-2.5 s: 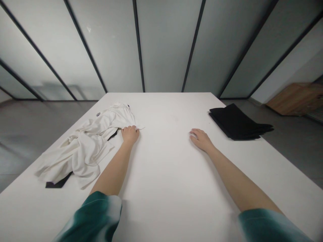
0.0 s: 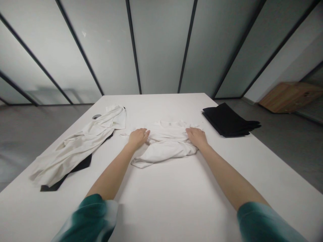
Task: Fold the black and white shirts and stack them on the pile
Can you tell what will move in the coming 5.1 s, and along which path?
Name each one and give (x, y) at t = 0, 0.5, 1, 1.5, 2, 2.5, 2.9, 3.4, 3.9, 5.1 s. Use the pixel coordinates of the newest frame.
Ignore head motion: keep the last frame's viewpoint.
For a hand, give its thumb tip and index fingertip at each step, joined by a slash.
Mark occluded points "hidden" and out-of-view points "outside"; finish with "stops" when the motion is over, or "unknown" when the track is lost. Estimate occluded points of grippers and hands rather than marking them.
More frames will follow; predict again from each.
white T-shirt: (166, 143) (162, 147) (166, 129) (163, 126) (160, 126) (158, 128) (157, 127) (156, 126) (163, 127) (163, 124)
left hand: (148, 132)/(147, 132) (142, 134)/(143, 133) (145, 111)/(142, 103) (152, 140)/(152, 134) (147, 136)/(144, 130) (142, 133)/(139, 134) (145, 136)/(143, 138) (146, 136)/(144, 138) (144, 135)/(141, 137) (158, 137)/(158, 141)
right hand: (187, 130)/(187, 130) (186, 135)/(185, 132) (187, 109)/(191, 98) (177, 139)/(177, 133) (170, 150)/(167, 148) (177, 138)/(176, 138) (162, 130)/(170, 127) (167, 115)/(158, 117) (226, 119)/(226, 122) (169, 144)/(170, 135)

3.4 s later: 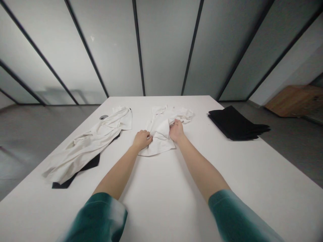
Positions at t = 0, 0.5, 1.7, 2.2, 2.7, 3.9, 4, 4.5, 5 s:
white T-shirt: (163, 128) (170, 128) (170, 126) (173, 129) (172, 140) (172, 146) (172, 147) stops
left hand: (151, 137)/(149, 139) (149, 136)/(147, 138) (165, 139)/(164, 143) (166, 144)/(163, 148) (157, 141)/(156, 133) (161, 145)/(156, 137) (161, 146)/(156, 138) (162, 139)/(159, 133) (162, 139)/(160, 132)
right hand: (173, 117)/(164, 119) (233, 122)/(234, 125) (175, 145)/(176, 136) (202, 134)/(198, 135) (188, 141)/(187, 135) (182, 149)/(182, 140) (183, 149)/(182, 142) (195, 129)/(195, 130) (208, 124)/(208, 125)

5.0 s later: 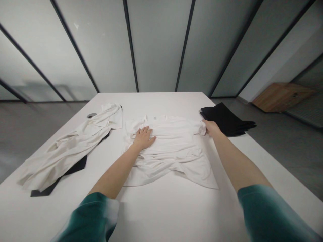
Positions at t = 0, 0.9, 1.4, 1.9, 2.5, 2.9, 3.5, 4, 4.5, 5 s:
white T-shirt: (167, 147) (165, 147) (165, 147) (166, 147) (166, 148) (165, 147) (165, 148) (164, 146) (162, 146) (158, 145)
right hand: (200, 121)/(200, 122) (173, 118)/(171, 118) (177, 126)/(177, 123) (185, 134)/(184, 132) (184, 121)/(180, 119) unknown

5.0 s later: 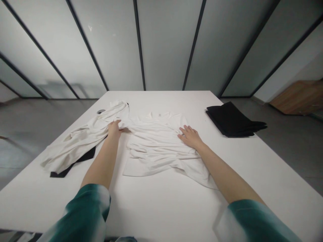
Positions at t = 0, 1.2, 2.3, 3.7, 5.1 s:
right hand: (178, 135)/(179, 129) (180, 133)/(183, 127) (181, 133)/(182, 127) (177, 129)/(181, 122) (192, 164)/(192, 154)

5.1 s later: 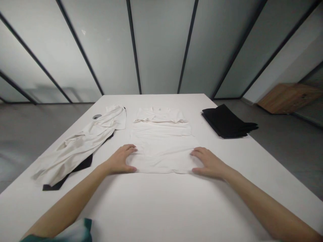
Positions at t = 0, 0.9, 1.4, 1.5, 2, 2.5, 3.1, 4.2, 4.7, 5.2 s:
white T-shirt: (161, 141) (166, 146) (163, 144) (163, 144) (162, 138) (162, 138) (162, 139) (161, 130) (161, 129) (161, 132)
left hand: (136, 167)/(136, 152) (134, 127)/(135, 130) (135, 133)/(135, 133) (134, 129)/(133, 131) (137, 128)/(132, 122) (135, 135)/(134, 128) (133, 134)/(134, 130) (137, 138)/(131, 136) (132, 135)/(130, 137) (128, 138)/(127, 136)
right hand: (192, 167)/(191, 156) (199, 126)/(196, 127) (188, 133)/(186, 131) (190, 130)/(187, 129) (183, 129)/(186, 122) (187, 133)/(188, 128) (189, 134)/(188, 130) (188, 135)/(194, 134) (193, 136)/(191, 137) (199, 134)/(197, 135)

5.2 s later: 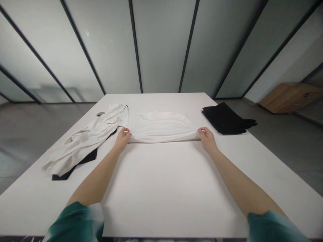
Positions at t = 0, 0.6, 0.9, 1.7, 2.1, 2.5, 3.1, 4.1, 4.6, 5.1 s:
white T-shirt: (163, 128) (162, 130) (161, 131) (167, 139) (166, 139) (171, 120) (172, 101) (166, 132) (167, 136) (166, 127)
left hand: (131, 134)/(129, 132) (143, 142)/(143, 135) (147, 143)/(146, 139) (155, 124)/(152, 122) (153, 117)/(150, 116) (142, 98)/(143, 96) (145, 94)/(146, 94) (152, 138)/(151, 135) (156, 141)/(156, 134) (159, 147)/(157, 134)
right hand: (199, 130)/(197, 131) (184, 141)/(181, 135) (182, 136)/(181, 134) (187, 137)/(190, 139) (192, 130)/(195, 131) (209, 109)/(212, 106) (200, 100)/(203, 97) (179, 134)/(180, 135) (175, 139)/(174, 134) (174, 141)/(174, 135)

